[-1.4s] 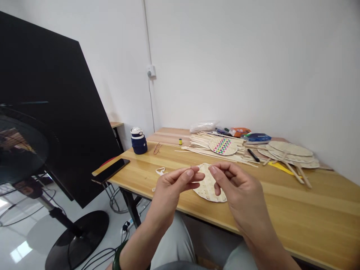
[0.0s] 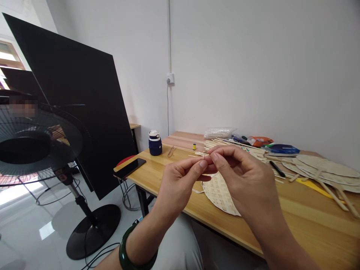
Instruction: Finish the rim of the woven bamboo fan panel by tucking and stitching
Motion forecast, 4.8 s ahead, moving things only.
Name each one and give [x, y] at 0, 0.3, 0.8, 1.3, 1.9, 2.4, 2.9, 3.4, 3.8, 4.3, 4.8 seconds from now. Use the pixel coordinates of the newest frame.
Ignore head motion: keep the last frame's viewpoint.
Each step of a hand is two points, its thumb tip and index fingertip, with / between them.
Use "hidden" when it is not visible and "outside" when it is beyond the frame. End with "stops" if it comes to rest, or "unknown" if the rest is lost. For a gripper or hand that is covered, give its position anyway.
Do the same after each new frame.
sewing needle: [204, 157] [204, 158] [204, 159] [205, 160] [205, 160] [205, 161] [205, 162] [205, 162] [205, 164] stops
thin sewing thread: [210, 155] [210, 156] [209, 156] [209, 157] [209, 157] [210, 159] [210, 159] [210, 159] [208, 161] stops
left hand: [209, 161]/[217, 157] [209, 162]/[217, 157] [209, 163]/[216, 158] [209, 164]/[216, 160] [210, 164]/[217, 160] [210, 164]/[216, 162] [210, 164]/[215, 163] [210, 165]/[215, 162] [209, 166]/[214, 163] [209, 168]/[213, 165] [209, 170]/[213, 167]
right hand: [214, 153]/[212, 157] [213, 155]/[211, 158] [212, 157]/[210, 159] [213, 157]/[210, 160] [213, 157]/[211, 160] [214, 158]/[211, 160] [214, 159]/[211, 161] [213, 160]/[211, 161] [211, 161]/[208, 163] [210, 162]/[208, 164] [211, 164]/[209, 165]

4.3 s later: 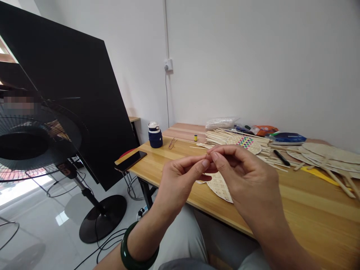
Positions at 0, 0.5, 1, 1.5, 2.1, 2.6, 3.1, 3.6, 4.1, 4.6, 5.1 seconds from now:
sewing needle: [206, 157] [206, 158] [207, 159] [206, 159] [200, 151] [206, 146] [206, 148] [206, 148] stops
thin sewing thread: [210, 154] [211, 155] [212, 156] [209, 157] [216, 145] [213, 142] [212, 145] stops
left hand: [212, 160]/[217, 156] [212, 162]/[217, 159] [213, 162]/[217, 159] [212, 163]/[216, 159] [206, 152]/[211, 152] [212, 149]/[217, 146] [212, 151]/[218, 149] [212, 151]/[219, 150] [213, 152]/[219, 150] stops
right hand: [214, 154]/[211, 156] [215, 156]/[213, 157] [214, 156]/[213, 159] [212, 156]/[209, 159] [221, 146]/[219, 147] [216, 144]/[215, 147] [217, 144]/[214, 147] [218, 145]/[214, 147] [218, 146]/[215, 148] stops

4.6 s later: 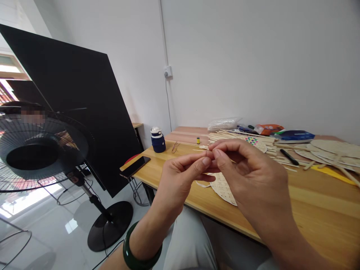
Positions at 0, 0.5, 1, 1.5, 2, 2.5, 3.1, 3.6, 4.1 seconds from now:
left hand: [211, 158]/[217, 155] [213, 158]/[218, 154] [213, 161]/[218, 157] [213, 165]/[219, 162] [214, 169]/[220, 166] [217, 175]/[222, 173] [206, 184]/[206, 184] [208, 219]/[207, 221] [221, 264]/[221, 268]
right hand: [216, 151]/[213, 154] [215, 152]/[213, 155] [211, 154]/[209, 155] [213, 154]/[206, 157] [217, 153]/[207, 160] [214, 166]/[213, 169] [255, 165]/[254, 175] [257, 264]/outside [233, 233]/[231, 249]

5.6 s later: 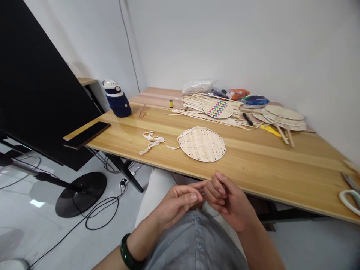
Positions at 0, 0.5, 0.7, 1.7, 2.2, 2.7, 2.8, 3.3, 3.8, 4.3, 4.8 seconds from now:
sewing needle: hidden hidden hidden hidden hidden hidden hidden hidden [182, 86] [178, 55] [174, 49]
thin sewing thread: hidden hidden hidden hidden hidden hidden hidden hidden [209, 74] [192, 42] [185, 35]
left hand: [199, 196]/[202, 201] [199, 183]/[202, 181] [197, 181]/[199, 179] [180, 176]/[185, 174] [188, 148]/[191, 147] [200, 133]/[206, 128] [200, 133]/[206, 128] [195, 126]/[201, 122] [189, 90]/[194, 90] [189, 59]/[201, 65] [184, 55]/[200, 54]
right hand: [215, 173]/[223, 194] [218, 176]/[224, 196] [219, 176]/[224, 196] [223, 172]/[227, 188] [251, 184]/[246, 194] [208, 125]/[201, 135] [208, 124]/[204, 137] [206, 122]/[203, 137] [215, 73]/[211, 85] [199, 35]/[192, 56] [190, 28]/[186, 49]

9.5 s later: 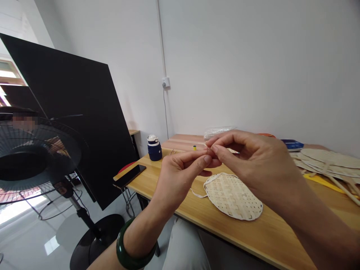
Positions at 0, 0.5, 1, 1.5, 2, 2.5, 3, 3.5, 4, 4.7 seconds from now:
sewing needle: [207, 151] [207, 152] [207, 152] [206, 153] [202, 155] [206, 162] [208, 169] [209, 170] [199, 166] [217, 153]
thin sewing thread: [211, 148] [210, 148] [209, 148] [207, 149] [202, 151] [206, 159] [209, 167] [210, 161] [248, 165] [317, 211]
left hand: [214, 156]/[219, 153] [214, 157]/[220, 153] [214, 157]/[220, 155] [212, 157]/[219, 156] [212, 160]/[219, 159] [214, 165]/[219, 169] [213, 172]/[218, 181] [216, 175]/[220, 179] [206, 169]/[207, 171] [215, 158]/[224, 158]
right hand: [214, 147]/[211, 156] [212, 147]/[210, 154] [211, 147]/[209, 154] [209, 148]/[205, 155] [215, 140]/[206, 155] [210, 153]/[208, 165] [210, 169]/[209, 172] [212, 158]/[211, 162] [257, 157]/[260, 162] [319, 205]/[326, 208]

